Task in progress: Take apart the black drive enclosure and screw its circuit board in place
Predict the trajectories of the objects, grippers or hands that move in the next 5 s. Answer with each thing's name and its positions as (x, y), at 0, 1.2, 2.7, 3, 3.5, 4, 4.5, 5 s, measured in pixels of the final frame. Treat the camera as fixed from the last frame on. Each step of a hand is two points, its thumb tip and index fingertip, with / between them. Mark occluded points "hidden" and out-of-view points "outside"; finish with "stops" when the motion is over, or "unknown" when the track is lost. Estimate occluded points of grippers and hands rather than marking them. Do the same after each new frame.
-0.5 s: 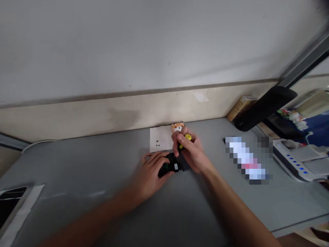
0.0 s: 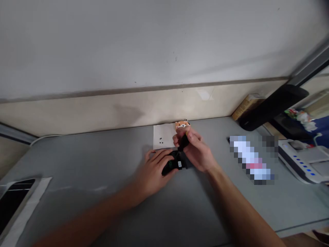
black and yellow screwdriver: (181, 145) (186, 143) (186, 144) (188, 141) (189, 141) (189, 143) (196, 139) (193, 133)
right hand: (187, 131)/(183, 138) (193, 124)/(192, 132) (188, 128)/(191, 134) (196, 120)/(187, 129) (199, 119)/(187, 130) (188, 123)/(191, 135) (202, 116)/(198, 134) (194, 120)/(193, 131)

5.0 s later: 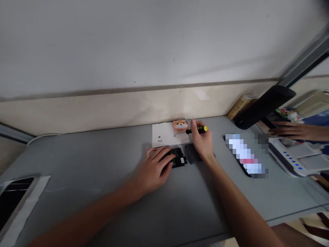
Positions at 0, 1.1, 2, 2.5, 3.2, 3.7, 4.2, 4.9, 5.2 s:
black and yellow screwdriver: (190, 131) (187, 137) (185, 139) (187, 139) (188, 139) (188, 139) (185, 139) (189, 139) (182, 141)
left hand: (169, 161)/(176, 157) (163, 149)/(165, 152) (163, 149)/(164, 153) (165, 150)/(166, 153) (164, 151)/(167, 152) (165, 151)/(167, 153) (166, 153)/(168, 156) (172, 165)/(173, 147) (159, 154)/(163, 146)
right hand: (192, 118)/(190, 129) (191, 117)/(190, 133) (189, 120)/(188, 135) (190, 120)/(189, 134) (191, 119)/(189, 134) (191, 120)/(190, 135) (188, 125)/(191, 128) (191, 126)/(193, 128) (180, 131)/(185, 132)

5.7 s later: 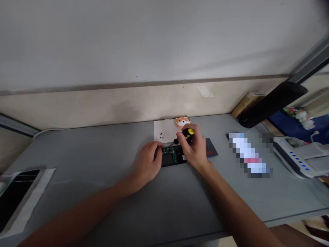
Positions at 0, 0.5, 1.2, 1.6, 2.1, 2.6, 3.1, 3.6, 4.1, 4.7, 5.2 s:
black and yellow screwdriver: (178, 140) (179, 139) (179, 139) (178, 140) (178, 141) (173, 132) (176, 132) (179, 134) (187, 132) (182, 134) (184, 133)
left hand: (158, 148)/(163, 149) (158, 149)/(165, 149) (158, 149)/(164, 150) (159, 149)/(166, 149) (161, 149)/(166, 150) (160, 149)/(165, 151) (161, 148)/(165, 150) (161, 149)/(166, 150) (160, 149)/(166, 151) (163, 150)/(167, 150) (165, 147)/(168, 149)
right hand: (177, 132)/(181, 132) (177, 131)/(182, 132) (178, 131)/(182, 132) (178, 131)/(183, 132) (175, 129)/(183, 133) (167, 115)/(174, 122) (179, 115)/(182, 124) (190, 110)/(182, 123) (204, 106)/(194, 123) (201, 106)/(189, 123) (201, 103)/(193, 122)

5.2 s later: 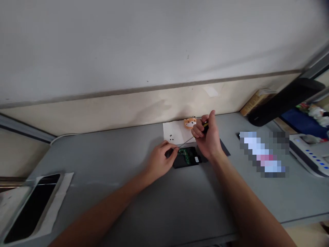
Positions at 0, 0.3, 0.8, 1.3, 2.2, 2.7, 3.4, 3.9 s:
black and yellow screwdriver: (196, 134) (196, 136) (195, 137) (191, 139) (187, 141) (186, 138) stops
left hand: (177, 148)/(179, 151) (177, 148)/(180, 150) (166, 148)/(173, 145) (169, 148)/(176, 151) stops
right hand: (214, 105)/(205, 123) (214, 105)/(204, 123) (212, 108)/(200, 126) (204, 113)/(195, 129) (187, 124)/(186, 138) (194, 120)/(181, 132) (188, 123)/(189, 131) (194, 117)/(187, 126)

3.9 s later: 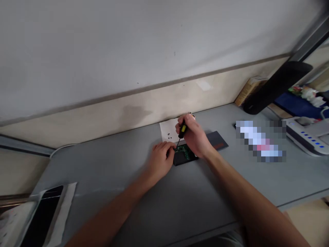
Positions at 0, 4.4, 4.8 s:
left hand: (169, 148)/(176, 149) (57, 219)/(44, 209) (52, 223)/(36, 212)

